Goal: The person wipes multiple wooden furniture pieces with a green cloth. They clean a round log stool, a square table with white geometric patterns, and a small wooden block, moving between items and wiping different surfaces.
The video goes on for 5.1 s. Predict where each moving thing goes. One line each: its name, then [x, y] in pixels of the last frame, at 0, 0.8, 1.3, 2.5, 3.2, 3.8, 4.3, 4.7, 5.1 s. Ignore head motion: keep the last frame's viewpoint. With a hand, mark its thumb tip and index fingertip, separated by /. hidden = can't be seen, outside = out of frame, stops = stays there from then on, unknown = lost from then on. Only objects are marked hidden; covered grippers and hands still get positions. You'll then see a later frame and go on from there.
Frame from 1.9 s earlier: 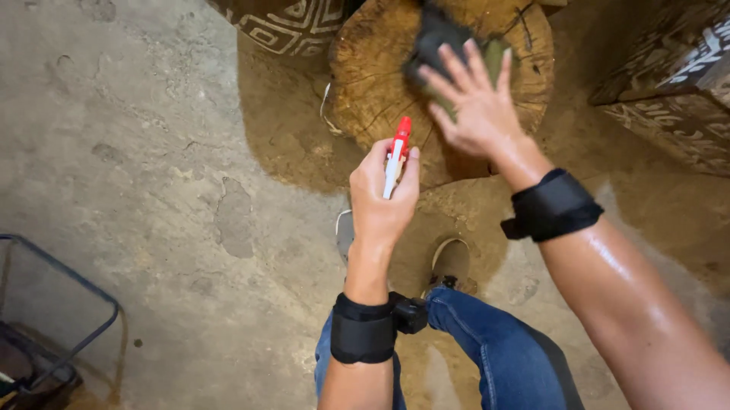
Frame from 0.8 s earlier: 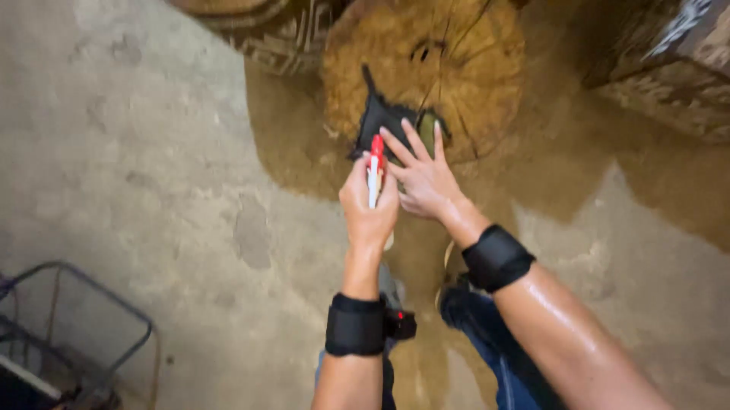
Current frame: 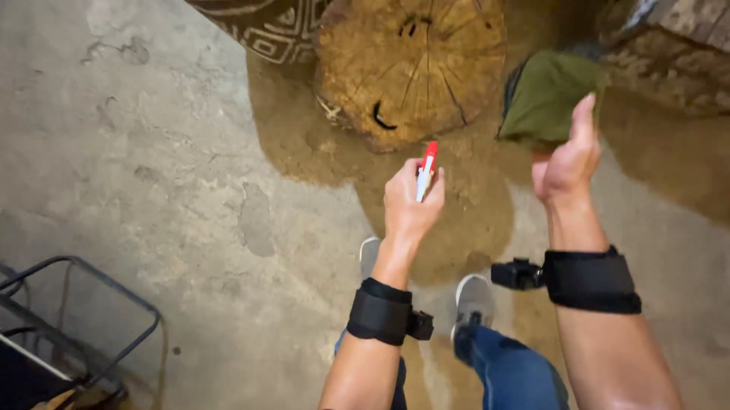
white spray bottle with red nozzle: [425, 177] [364, 180] [369, 182] [455, 253] hidden hidden hidden hidden hidden
green and black cloth: [550, 97] [470, 77] [389, 115] [491, 162] hidden hidden hidden hidden hidden
left hand: [440, 170]/[427, 167] [377, 163]/[367, 164] [381, 169]/[375, 166] [481, 243]/[468, 220] unknown
right hand: [592, 96]/[565, 69] [419, 89]/[427, 55] [377, 170]/[358, 146] [521, 179]/[523, 158] unknown

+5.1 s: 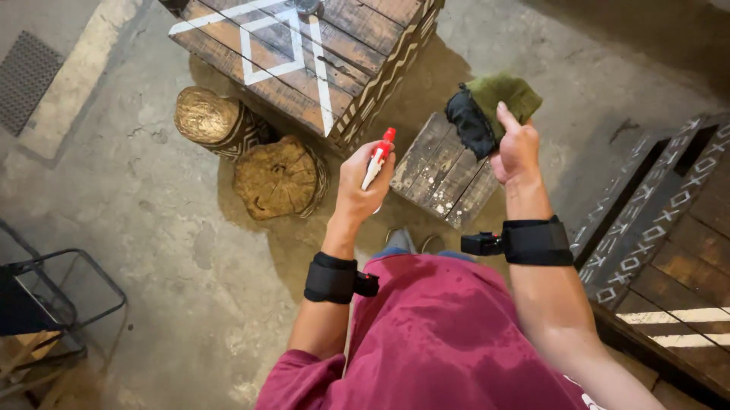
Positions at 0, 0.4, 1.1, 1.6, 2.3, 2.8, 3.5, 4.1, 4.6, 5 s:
white spray bottle with red nozzle: [376, 163] [401, 150] [488, 155] [442, 170] [436, 187] [441, 191] [430, 193] [428, 192] [426, 194] [423, 200]
green and black cloth: [490, 112] [500, 98] [548, 86] [492, 126] [462, 148] [457, 143] [424, 164] [446, 119] [420, 167] [415, 176]
left hand: [392, 157]/[387, 146] [415, 145]/[410, 134] [497, 142]/[491, 139] [445, 163]/[439, 161] [438, 181]/[435, 185] [443, 184]/[441, 191] [432, 186]/[426, 186] [429, 185]/[426, 186] [426, 188]/[422, 189] [424, 195]/[420, 196]
right hand: [502, 104]/[498, 89] [513, 90]/[508, 74] [551, 84]/[539, 78] [496, 124]/[491, 115] [466, 148]/[461, 140] [459, 147]/[455, 132] [423, 185]/[412, 170] [436, 133]/[433, 114] [420, 193]/[406, 181] [422, 198]/[407, 191]

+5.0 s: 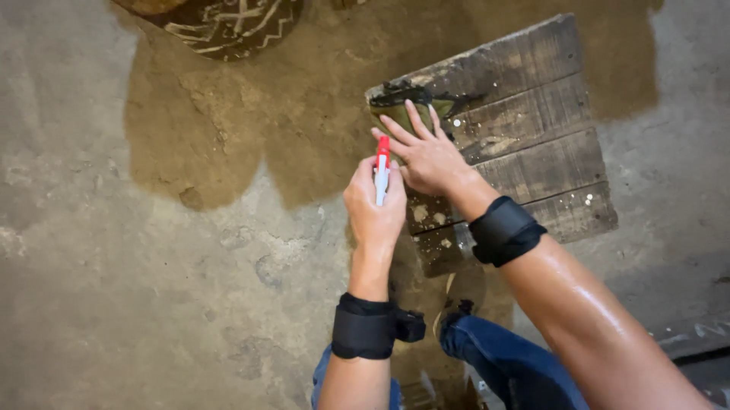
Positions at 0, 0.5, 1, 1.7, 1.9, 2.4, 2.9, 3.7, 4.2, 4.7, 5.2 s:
white spray bottle with red nozzle: [382, 173] [373, 178] [449, 206] [527, 219] [521, 226] [490, 224] [480, 190] [432, 207] [449, 246] [487, 265] [514, 247]
green and black cloth: [413, 114] [396, 107] [545, 101] [644, 125] [609, 109] [481, 134] [548, 65] [453, 137] [441, 156] [560, 131] [640, 131]
left hand: [393, 163]/[385, 159] [383, 165]/[376, 159] [463, 199]/[453, 189] [548, 206]/[525, 219] [551, 217]/[522, 215] [506, 215]/[489, 204] [493, 181]/[480, 179] [442, 200]/[431, 197] [461, 234]/[448, 230] [501, 256]/[488, 250] [526, 244]/[511, 242]
right hand: [393, 163]/[376, 129] [381, 156]/[362, 122] [603, 88]/[569, 81] [681, 133]/[655, 120] [599, 122]/[616, 84] [458, 192]/[447, 143] [520, 81]/[535, 47] [439, 192]/[423, 149] [443, 205]/[421, 170] [550, 172]/[558, 124] [654, 133]/[661, 111]

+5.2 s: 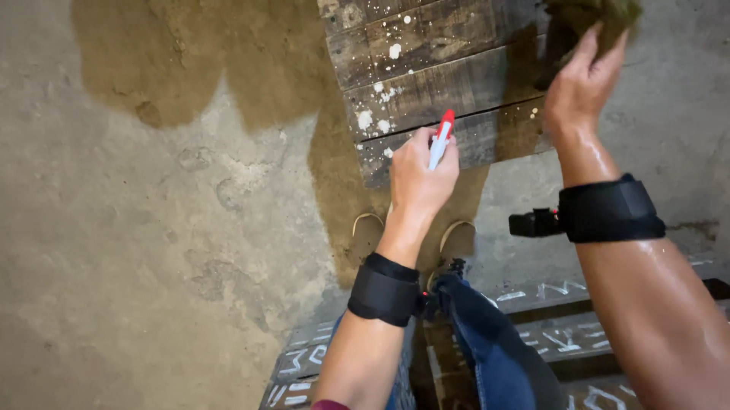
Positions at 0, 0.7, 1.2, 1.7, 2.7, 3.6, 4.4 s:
white spray bottle with red nozzle: [440, 142] [387, 190] [375, 190] [441, 177] [343, 188] [324, 191] [363, 193]
green and black cloth: [584, 28] [526, 70] [389, 103] [509, 81] [387, 132] [385, 111] [488, 65]
left hand: [451, 138]/[440, 138] [402, 177]/[393, 173] [388, 177]/[380, 171] [456, 168]/[447, 158] [354, 180]/[347, 171] [334, 180]/[327, 173] [373, 184]/[368, 177]
right hand: [595, 29]/[607, 6] [480, 97]/[498, 56] [371, 173]/[354, 126] [484, 134]/[482, 89] [356, 205]/[351, 160] [365, 150]/[356, 114] [488, 96]/[498, 47]

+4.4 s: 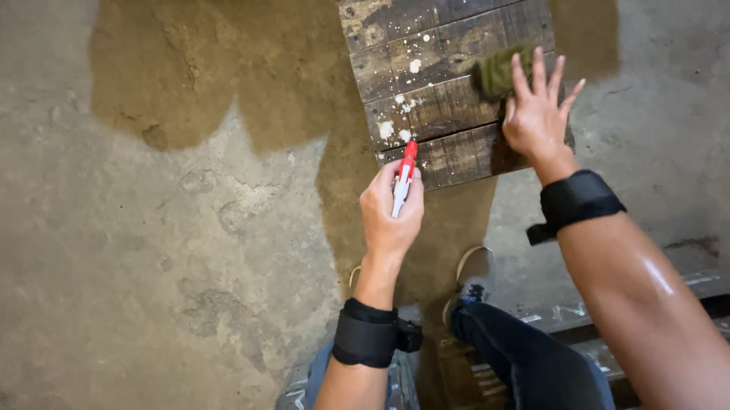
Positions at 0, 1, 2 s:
green and black cloth: [509, 73] [634, 331] hidden
right hand: [510, 102]/[518, 56] [642, 343]/[606, 266] unknown

